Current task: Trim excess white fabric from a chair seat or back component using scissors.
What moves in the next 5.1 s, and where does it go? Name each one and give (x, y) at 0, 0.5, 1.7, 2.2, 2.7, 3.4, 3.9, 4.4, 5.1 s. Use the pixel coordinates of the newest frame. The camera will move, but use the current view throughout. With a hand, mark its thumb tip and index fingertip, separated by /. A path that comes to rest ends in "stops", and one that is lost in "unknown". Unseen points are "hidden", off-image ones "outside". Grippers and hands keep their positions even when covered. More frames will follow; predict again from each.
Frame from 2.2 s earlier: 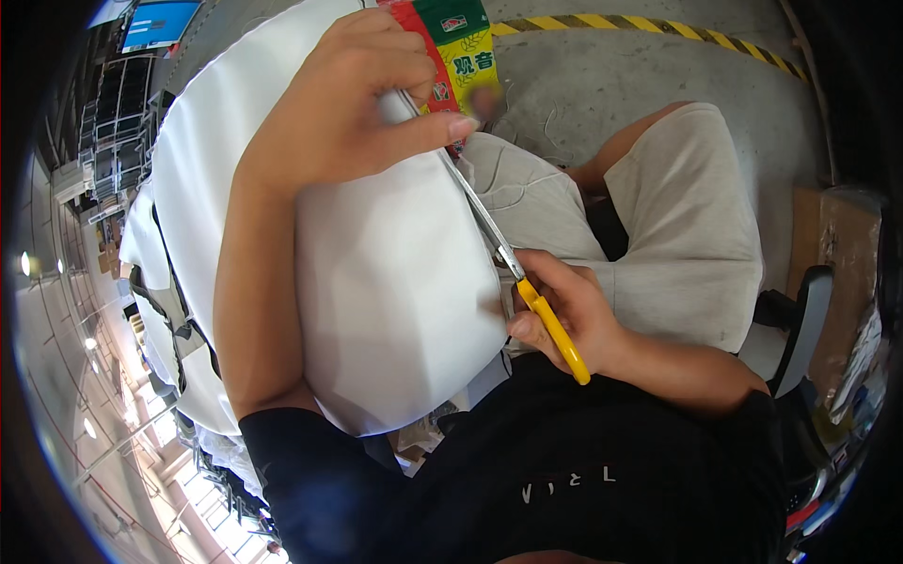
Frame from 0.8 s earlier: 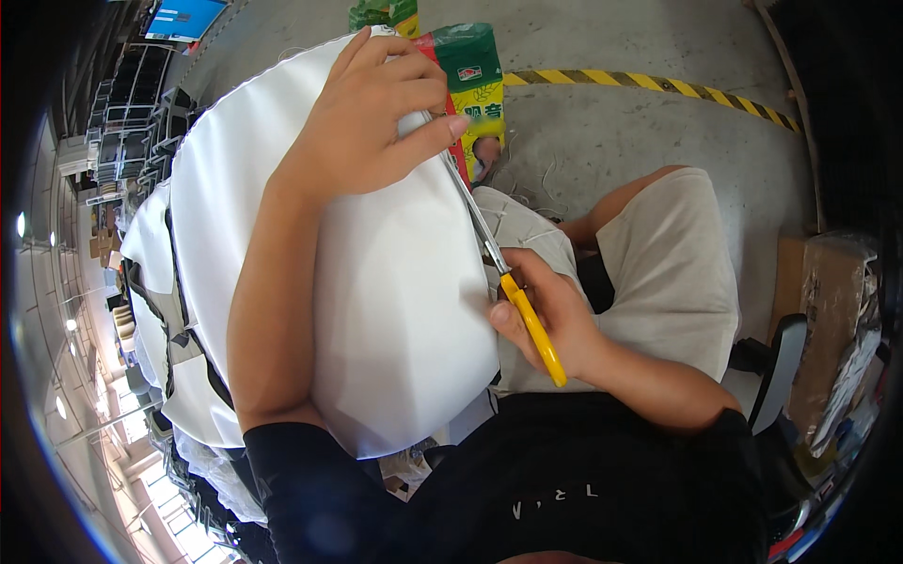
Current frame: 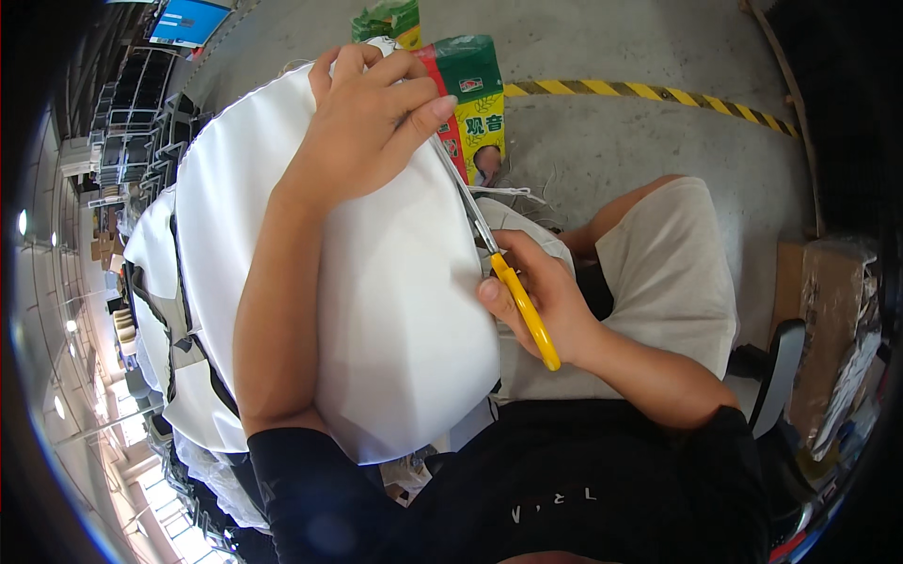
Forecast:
yellow-handled scissors: (495, 255) (496, 247) (522, 345) (525, 332) (528, 316) (529, 294) (530, 282) (538, 268) (538, 247)
white fabric chair cover: (332, 268) (329, 264) (352, 296) (355, 300) (355, 296) (354, 296) (353, 294) (350, 292) (343, 297)
left hand: (438, 109)/(430, 102) (434, 94)/(429, 86) (487, 189)/(471, 140) (509, 177)/(463, 147) (513, 171)/(466, 145) (523, 146)/(472, 140) (527, 127)/(506, 106) (523, 111)/(497, 106) (508, 94)/(460, 109)
right hand: (469, 287)/(484, 245) (470, 286)/(488, 242) (502, 384)/(509, 335) (501, 366)/(519, 317) (501, 356)/(519, 309) (498, 333)/(518, 284) (495, 320)/(522, 270) (502, 310)/(526, 257) (498, 284)/(531, 230)

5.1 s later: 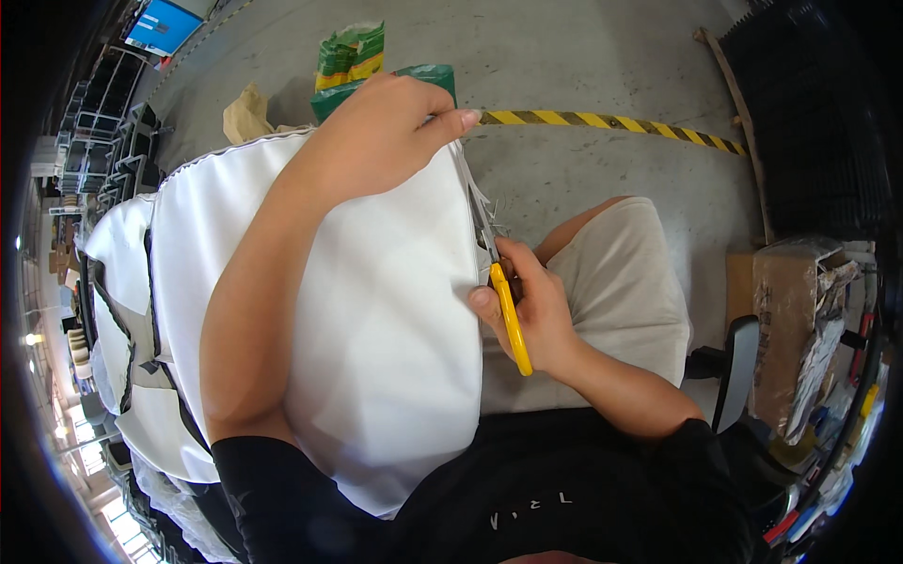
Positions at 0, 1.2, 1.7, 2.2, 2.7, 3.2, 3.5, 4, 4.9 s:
yellow-handled scissors: (495, 262) (519, 221) (533, 215) (536, 177) (554, 158) (562, 143) (537, 126) (547, 120) (521, 112)
left hand: (472, 120)/(427, 133) (449, 90)/(445, 94) (421, 111)/(424, 90) (422, 105)/(429, 90) (423, 102)/(430, 96) (417, 106)/(407, 108) (414, 95)/(406, 108) (417, 91)/(410, 105) (428, 71)/(422, 103)
right hand: (459, 297)/(488, 248) (495, 265)/(513, 215) (510, 260)/(528, 202) (519, 232)/(529, 168) (550, 223)/(547, 149) (568, 212)/(549, 134) (541, 191)/(519, 117) (553, 184)/(530, 114) (538, 175)/(513, 102)

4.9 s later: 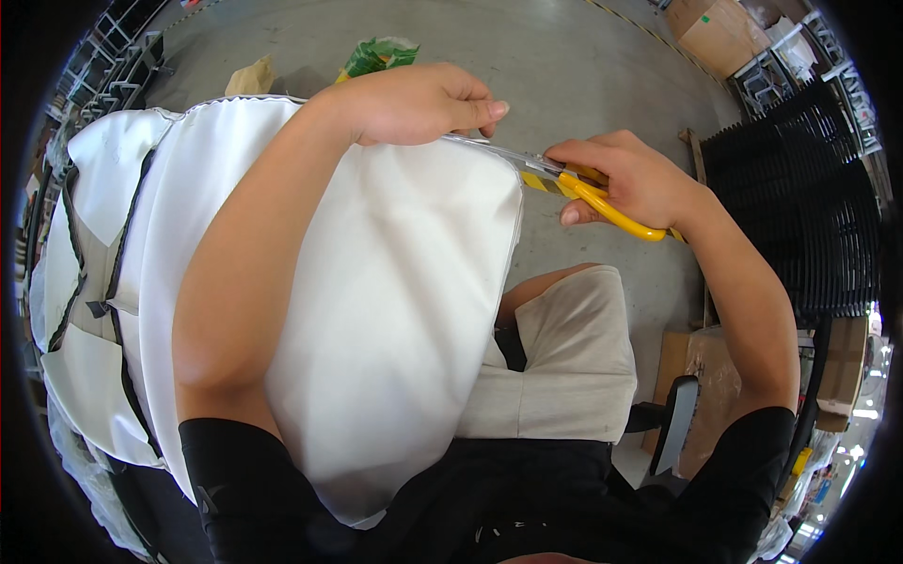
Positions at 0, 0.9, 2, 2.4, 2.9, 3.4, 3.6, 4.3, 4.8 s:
yellow-handled scissors: (559, 173) (669, 277) (511, 225) (431, 165) (441, 209) (429, 383) (451, 375) (498, 379) (495, 436)
white fabric chair cover: (303, 289) (301, 286) (214, 285) (207, 307) (205, 317) (248, 330) (266, 353) (296, 329) (327, 369)
left hand: (510, 116)/(480, 137) (455, 151)/(453, 143) (311, 316)/(306, 278) (152, 451)/(158, 440) (87, 389)/(74, 378) (178, 274)/(151, 223) (401, 367)/(428, 318) (422, 366)/(397, 351) (428, 363)/(401, 351)
right hand: (560, 227)/(551, 163) (671, 290)/(653, 271) (492, 261)/(492, 226) (393, 191)/(411, 160) (408, 241)/(432, 193) (410, 419)/(416, 368) (413, 410)/(429, 362) (488, 427)/(472, 378) (487, 484)/(487, 419)

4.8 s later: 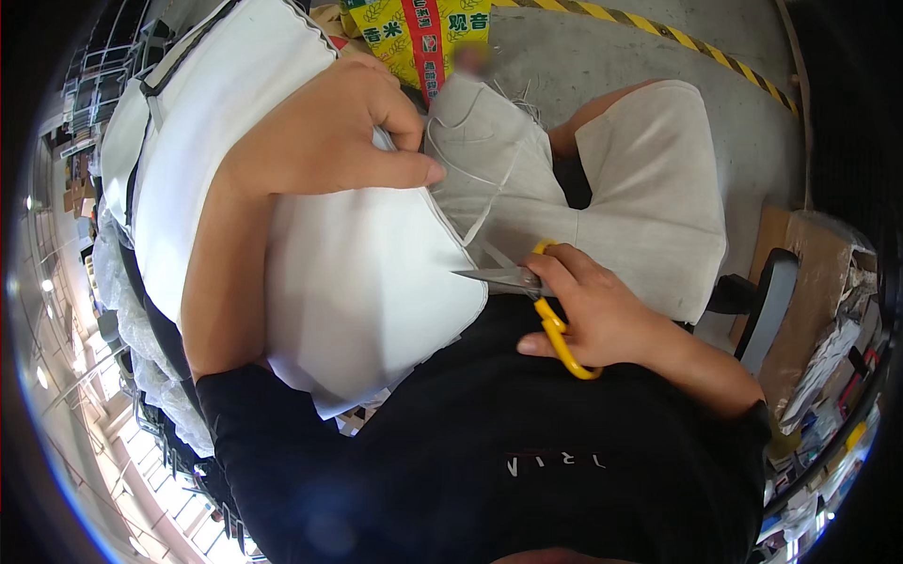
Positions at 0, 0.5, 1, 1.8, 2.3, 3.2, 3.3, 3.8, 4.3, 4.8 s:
yellow-handled scissors: (536, 286) (495, 274) (506, 287) (514, 286) (507, 269) (500, 250) (505, 249) (483, 224) (486, 220) (475, 208)
white fabric chair cover: (289, 204) (291, 208) (302, 224) (299, 227) (289, 221) (272, 214) (274, 205) (259, 206) (260, 205) (239, 194)
left hand: (418, 182)/(378, 170) (418, 182)/(374, 164) (427, 175)/(374, 165) (436, 161)/(388, 162) (443, 129)/(425, 126) (420, 106)/(422, 97) (396, 103)/(382, 92) (389, 95)/(354, 104) (393, 73)/(384, 67) (371, 65)/(366, 60)
right hand: (522, 350)/(527, 263) (470, 336)/(497, 246) (483, 346)/(491, 259) (490, 342)/(499, 266) (480, 318)/(494, 252) (477, 300)/(485, 238) (480, 302)/(488, 240) (459, 276)/(474, 207) (461, 268)/(475, 208) (452, 254)/(460, 201)

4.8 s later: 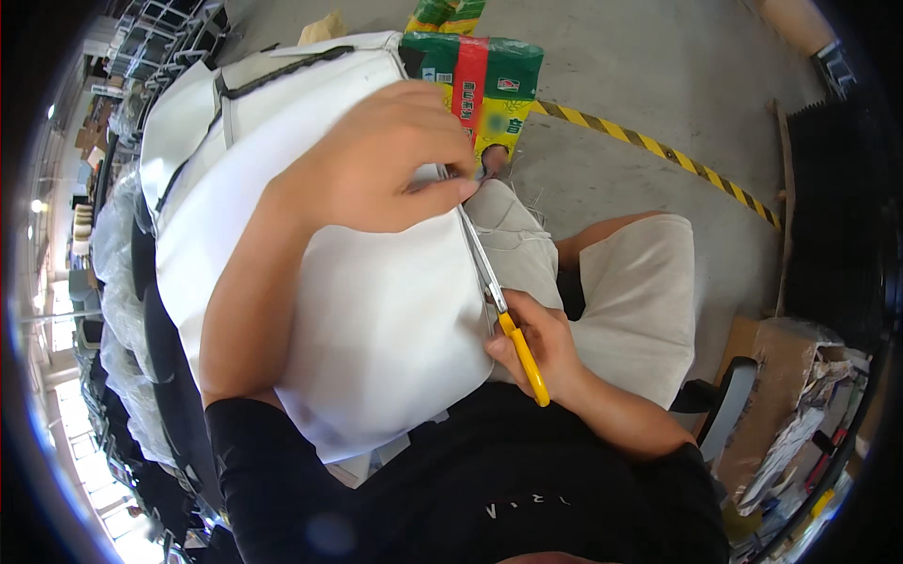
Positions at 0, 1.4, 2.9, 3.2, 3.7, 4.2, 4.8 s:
yellow-handled scissors: (502, 310) (496, 282) (503, 260) (492, 229) (502, 234) (492, 208) (481, 187)
white fabric chair cover: (313, 247) (318, 214) (318, 207) stops
left hand: (462, 177)/(457, 170) (475, 156)/(477, 151) (465, 106)/(440, 110) (464, 94)/(460, 92) (443, 84)/(408, 87) (452, 70)/(429, 78) (442, 48)/(442, 57)
right hand: (477, 345)/(489, 302) (466, 319)/(487, 274) (470, 295)/(493, 254) (460, 263)/(485, 226) (468, 265)/(493, 226) (458, 239)/(485, 202) (447, 212)/(479, 184)

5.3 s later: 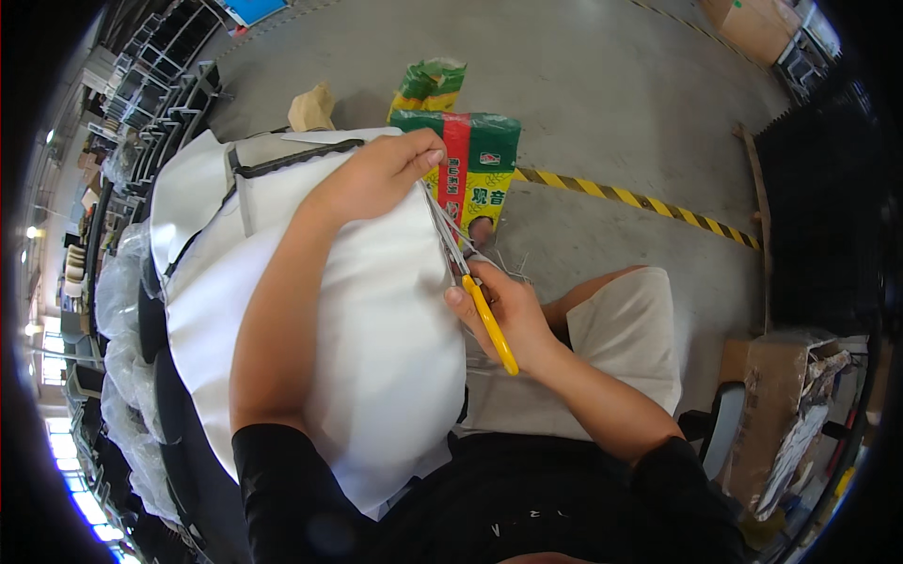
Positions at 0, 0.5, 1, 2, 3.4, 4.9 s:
yellow-handled scissors: (466, 274) (487, 385) (478, 390) (490, 376) (495, 339) (478, 315)
white fabric chair cover: (325, 296) (331, 320) (348, 279) stops
left hand: (440, 155)/(438, 155) (449, 272)/(450, 261) (451, 280)/(433, 270) (469, 261)/(476, 248) (491, 216)/(478, 238) (465, 132)/(453, 185)
right hand: (445, 294)/(460, 275) (471, 412)/(472, 379) (459, 418)/(468, 383) (460, 409)/(483, 362) (461, 377)/(505, 324) (447, 341)/(496, 302)

